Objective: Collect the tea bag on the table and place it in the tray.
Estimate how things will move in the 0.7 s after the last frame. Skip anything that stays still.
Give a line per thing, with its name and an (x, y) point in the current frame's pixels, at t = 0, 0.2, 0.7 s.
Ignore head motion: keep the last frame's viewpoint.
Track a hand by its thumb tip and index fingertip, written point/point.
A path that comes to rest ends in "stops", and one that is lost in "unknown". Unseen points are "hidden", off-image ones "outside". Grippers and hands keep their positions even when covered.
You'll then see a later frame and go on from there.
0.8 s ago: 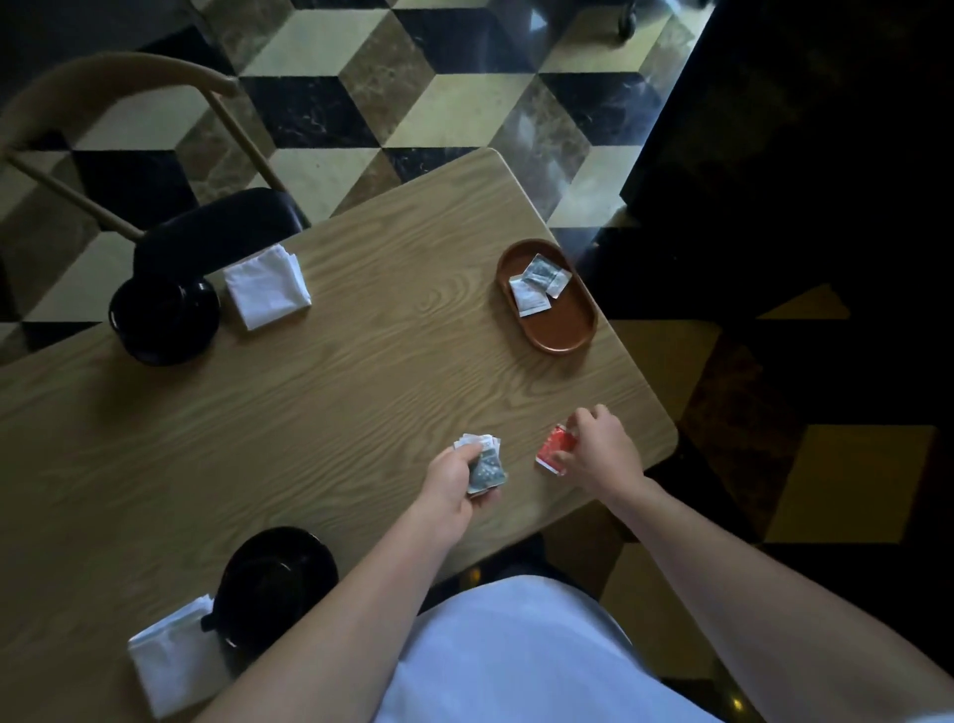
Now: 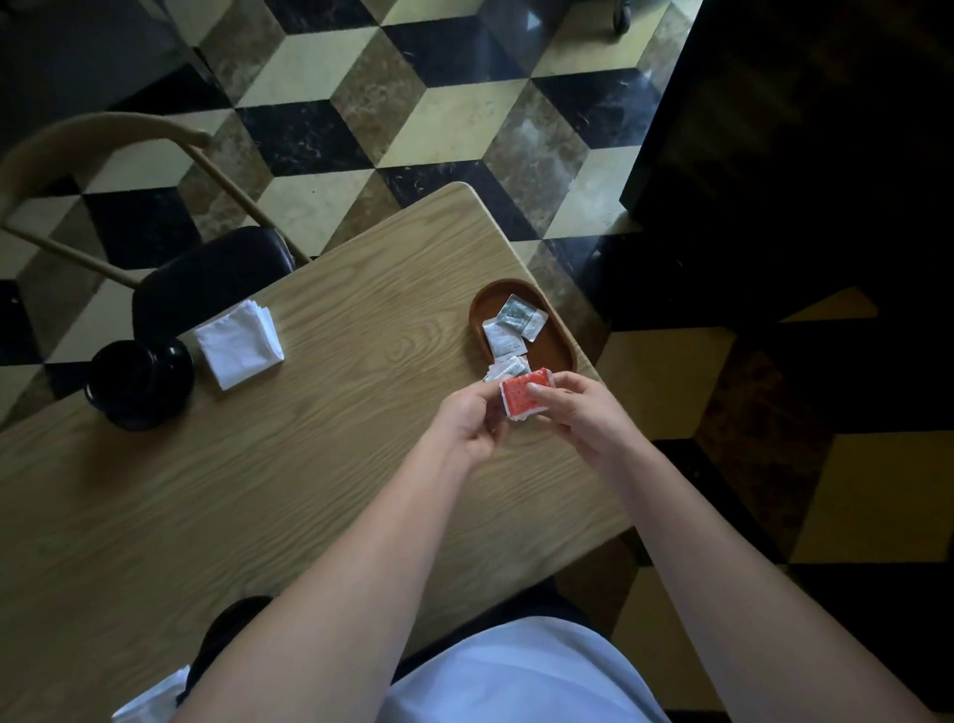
red tea bag packet: (525, 394) (535, 373) (539, 366)
bunch of grey and white tea bags: (507, 376) (522, 361) (527, 352)
left hand: (517, 390)/(518, 382) (516, 365)/(526, 365) (519, 356)/(529, 358)
right hand: (525, 389)/(530, 389) (534, 369)/(544, 361) (540, 354)/(553, 344)

